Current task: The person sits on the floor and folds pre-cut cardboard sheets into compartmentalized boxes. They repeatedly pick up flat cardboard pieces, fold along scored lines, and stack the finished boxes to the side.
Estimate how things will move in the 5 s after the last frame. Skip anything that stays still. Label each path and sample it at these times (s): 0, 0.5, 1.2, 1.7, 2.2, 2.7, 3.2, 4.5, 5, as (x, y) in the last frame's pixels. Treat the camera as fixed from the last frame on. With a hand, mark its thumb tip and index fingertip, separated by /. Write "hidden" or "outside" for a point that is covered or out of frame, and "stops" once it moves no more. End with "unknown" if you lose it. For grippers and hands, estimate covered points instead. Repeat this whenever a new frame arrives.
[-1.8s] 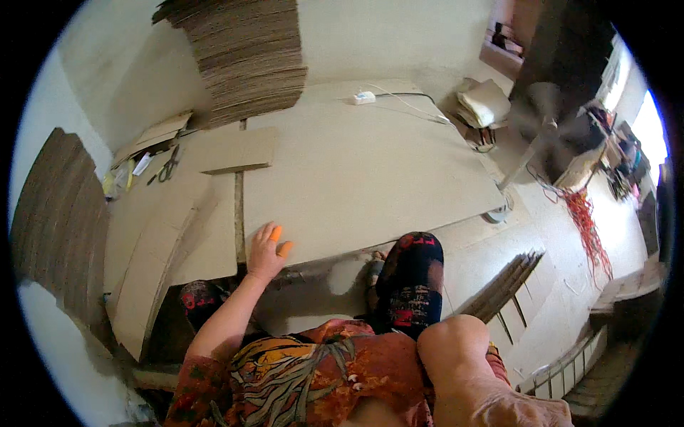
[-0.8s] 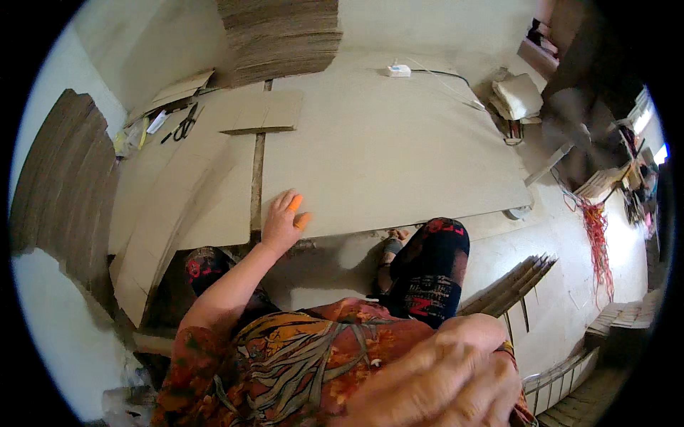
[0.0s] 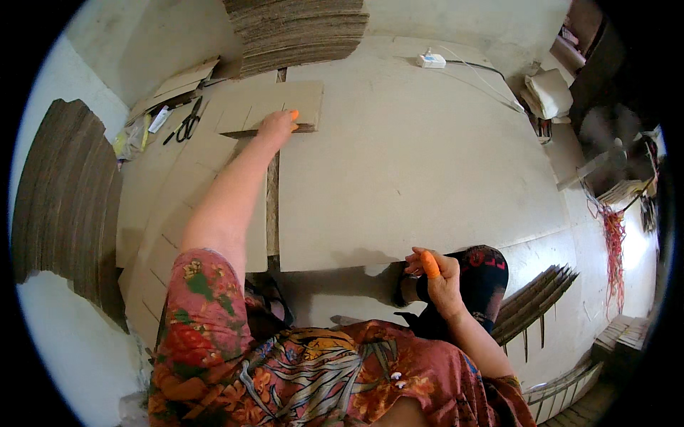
short slotted cardboard sheet: (274, 105) (332, 178) (385, 203) (377, 174) (393, 210) (347, 226) (355, 203) (378, 218) (369, 214)
long slotted cardboard strip: (176, 219) (176, 219) (184, 238) (256, 302) (319, 325) (316, 334) (337, 322) (348, 346) (332, 331)
long slotted cardboard strip: hidden hidden hidden (163, 243) (163, 243) (163, 243) (172, 247) (287, 335) (296, 316)
left hand: (293, 127)/(292, 114) (353, 238)/(374, 227) (219, 188)/(208, 188) (319, 220)/(311, 206) (384, 256)/(386, 252) (241, 200)/(220, 182) (202, 185)/(198, 193) (357, 225)/(354, 218) (223, 197)/(205, 187)
right hand: (422, 254)/(412, 251) (434, 241)/(423, 231) (433, 272)/(431, 267) (457, 276)/(452, 271) (461, 264)/(461, 261) (417, 255)/(435, 203) (424, 228)/(410, 195) (447, 265)/(425, 222) (433, 235)/(409, 201)

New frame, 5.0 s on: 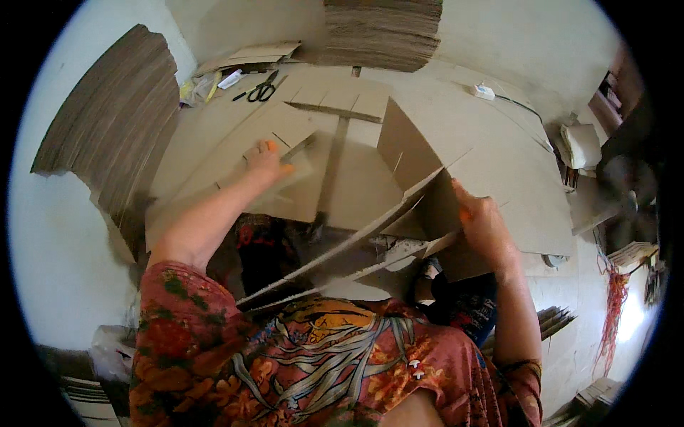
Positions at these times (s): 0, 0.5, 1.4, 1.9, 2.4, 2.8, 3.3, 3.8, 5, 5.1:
short slotted cardboard sheet: (424, 181) (425, 176) (438, 163) (473, 160) (492, 144) (500, 138) (500, 138) (500, 138) (528, 157) (527, 155)
long slotted cardboard strip: (374, 272) (386, 274) (395, 272) (405, 242) (433, 218) (447, 213) (447, 213) (447, 213) (445, 229) (444, 229)
long slotted cardboard strip: (358, 237) (363, 244) (385, 235) (397, 215) (428, 197) (437, 183) (437, 183) (437, 183) (446, 171) (443, 172)
long slotted cardboard strip: (219, 181) (235, 180) (324, 223) (376, 185) (419, 174) (431, 161) (431, 161) (431, 161) (378, 149) (376, 149)
short slotted cardboard sheet: (338, 94) (338, 94) (338, 94) (342, 92) (339, 94) (347, 95) (527, 126) (544, 128) (508, 154) (505, 154)
left hand: (287, 156)/(272, 142) (264, 146)/(255, 147) (388, 144)/(378, 151) (361, 119)/(350, 110) (359, 123)/(361, 113) (353, 95)/(352, 89) (443, 189)/(456, 162) (362, 172)/(367, 164) (470, 202)/(471, 197) (470, 202)/(471, 197)
right hand: (468, 212)/(455, 181) (474, 227)/(463, 194) (488, 229)/(479, 188) (510, 185)/(499, 158) (525, 156)/(521, 135) (522, 156)/(528, 137) (557, 201)/(557, 191) (574, 206)/(577, 194) (529, 207)/(529, 201) (527, 208)/(526, 202)

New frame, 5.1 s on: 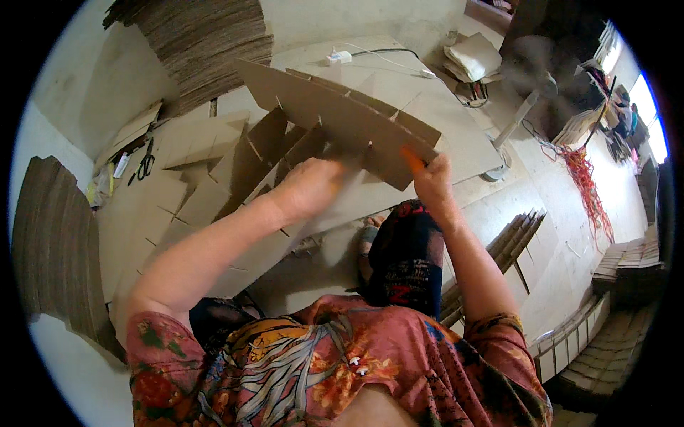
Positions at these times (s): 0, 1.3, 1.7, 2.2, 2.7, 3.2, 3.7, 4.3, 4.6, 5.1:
short slotted cardboard sheet: (372, 102) (380, 112) (381, 114) (374, 117) (358, 120) (351, 95) (356, 88) stops
long slotted cardboard strip: (305, 226) (325, 243) (325, 245) (320, 247) (318, 251) (328, 222) (308, 201) stops
long slotted cardboard strip: (280, 173) (287, 217) (282, 216) (280, 222) (272, 231) (282, 205) (276, 169) stops
long slotted cardboard strip: (224, 181) (236, 184) (250, 197) (249, 199) (243, 216) (242, 187) (241, 155) stops
short slotted cardboard sheet: (340, 117) (353, 138) (351, 139) (341, 141) (323, 147) (325, 132) (333, 117) stops
short slotted cardboard sheet: (203, 141) (203, 141) (203, 141) (203, 141) (203, 141) (198, 138) (200, 142) (210, 136) (178, 105) (245, 151)
left hand: (334, 181)/(337, 174) (318, 165)/(326, 151) (286, 134)/(273, 125) (272, 143)/(275, 129) (258, 146)/(263, 124) (224, 152)/(219, 145) (224, 150)/(220, 153) (193, 163)/(198, 155) (161, 137)/(162, 123) (244, 237)/(261, 216)
right hand: (403, 154)/(401, 148) (420, 187)/(406, 148) (420, 186)/(408, 148) (420, 188)/(401, 148) (408, 186)/(380, 149) (397, 151)/(380, 126) (361, 224)/(271, 150) unknown

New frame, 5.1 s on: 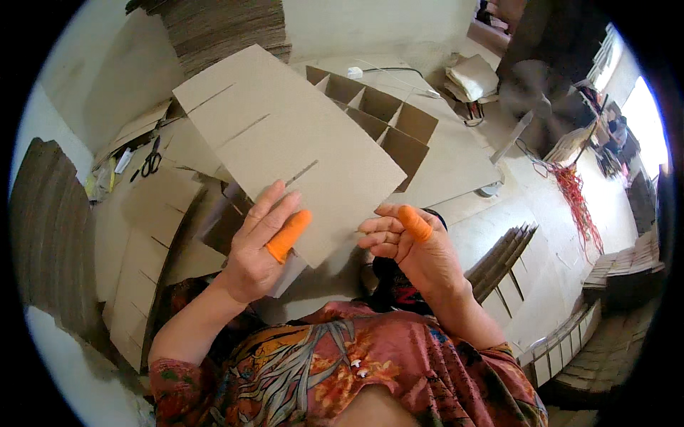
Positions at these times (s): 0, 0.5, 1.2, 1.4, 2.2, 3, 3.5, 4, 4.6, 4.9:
long slotted cardboard strip: (336, 205) (336, 205) (336, 205) (325, 218) (341, 208) (367, 195) (351, 195) (351, 195) (342, 219) (347, 216)
long slotted cardboard strip: (302, 173) (302, 173) (302, 173) (280, 198) (294, 210) (304, 183) (278, 188) (278, 188) (293, 199) (293, 189)
long slotted cardboard strip: (261, 157) (261, 157) (261, 157) (245, 181) (259, 158) (262, 167) (244, 169) (244, 169) (249, 177) (250, 180)
short slotted cardboard sheet: (374, 130) hidden hidden hidden (368, 126) (362, 118) (357, 116) (363, 118) (368, 119) (370, 123)
short slotted cardboard sheet: (289, 149) (370, 98) (348, 113) (337, 125) (339, 142) (342, 153) (336, 147) (344, 144) (352, 141) (350, 143)
short slotted cardboard sheet: hidden (212, 148) (212, 148) (212, 148) (212, 148) (216, 153) (219, 135) (326, 118) (321, 164) (317, 165)
left hand: (280, 234)/(303, 213) (298, 238)/(300, 207) (206, 232)/(201, 220) (203, 234)/(199, 222) (300, 172)/(298, 158) (219, 177)/(220, 162) (236, 136)/(238, 118) (223, 102)/(207, 81) (235, 142)/(229, 140) (321, 231)/(311, 223)
right hand: (402, 210)/(380, 208) (442, 165)/(439, 149) (417, 154)/(413, 148) (404, 167)/(401, 163) (417, 184)/(406, 155) (416, 172)/(406, 153) (387, 152)/(382, 136) (436, 163)/(431, 148) (400, 204)/(403, 205) (397, 211)/(396, 206)

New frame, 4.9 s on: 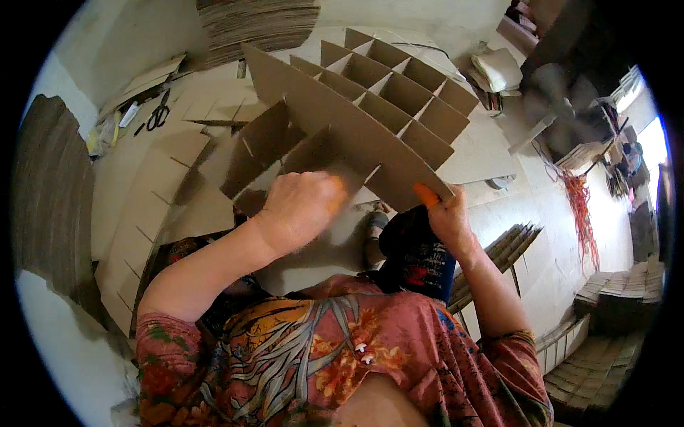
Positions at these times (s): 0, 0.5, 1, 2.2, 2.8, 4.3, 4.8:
short slotted cardboard sheet: (417, 70) (422, 68) (421, 65) (403, 61) (399, 62) (399, 62) (409, 70)
long slotted cardboard strip: (366, 184) (369, 191) (371, 187) (403, 144) (386, 152) stops
long slotted cardboard strip: (315, 147) (334, 147) (330, 150) (350, 117) (335, 119) (335, 119) (340, 114)
long slotted cardboard strip: (267, 133) (287, 117) (278, 115) (297, 98) (286, 97) (286, 97) (262, 133)
short slotted cardboard sheet: (401, 91) (406, 87) (407, 88) (391, 83) (384, 82) (384, 82) (395, 88)
short slotted cardboard sheet: (376, 109) (387, 109) (384, 109) (374, 104) (363, 104) (363, 104) (374, 111)
short slotted cardboard sheet: (342, 126) (357, 126) (350, 129) (346, 134) (334, 136) hidden (357, 124)
short slotted cardboard sheet: (227, 104) (227, 104) (227, 104) (230, 103) (198, 83) (306, 125) (302, 155)
left hand: (339, 196)/(328, 187) (323, 163)/(311, 150) (314, 156)/(308, 147) (246, 122)/(248, 121) (219, 87)/(216, 84) (234, 89)/(232, 80) (222, 137)/(218, 124)
right hand: (418, 184)/(417, 180) (432, 187)/(438, 155) (429, 187)/(411, 143) (420, 172)/(404, 140) (397, 152)/(399, 123) (401, 181)/(400, 175) (398, 193)/(408, 147)

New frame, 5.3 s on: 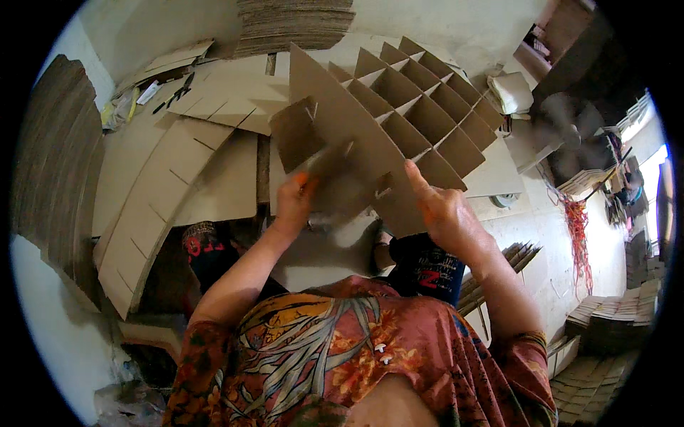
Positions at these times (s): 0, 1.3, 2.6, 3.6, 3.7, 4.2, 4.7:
long slotted cardboard strip: (433, 147) (440, 148) (511, 308) (510, 294) stops
long slotted cardboard strip: (393, 109) (411, 129) hidden hidden hidden hidden hidden
long slotted cardboard strip: (308, 117) (390, 104) hidden hidden hidden hidden hidden
short slotted cardboard sheet: (395, 130) (402, 144) hidden hidden hidden hidden hidden
short slotted cardboard sheet: (355, 144) (390, 181) hidden hidden hidden hidden hidden
left hand: (315, 179)/(312, 182) (370, 225)/(379, 200) (558, 397)/(579, 343) (537, 369)/(562, 324) (531, 367)/(557, 322) (493, 403)/(538, 356) (438, 311)/(468, 267)
right hand: (428, 205)/(413, 162) (421, 168)/(444, 149) (489, 305)/(494, 304) (444, 229)/(455, 212) (432, 229)/(439, 213) (436, 233)/(439, 221) (439, 232)/(440, 221)

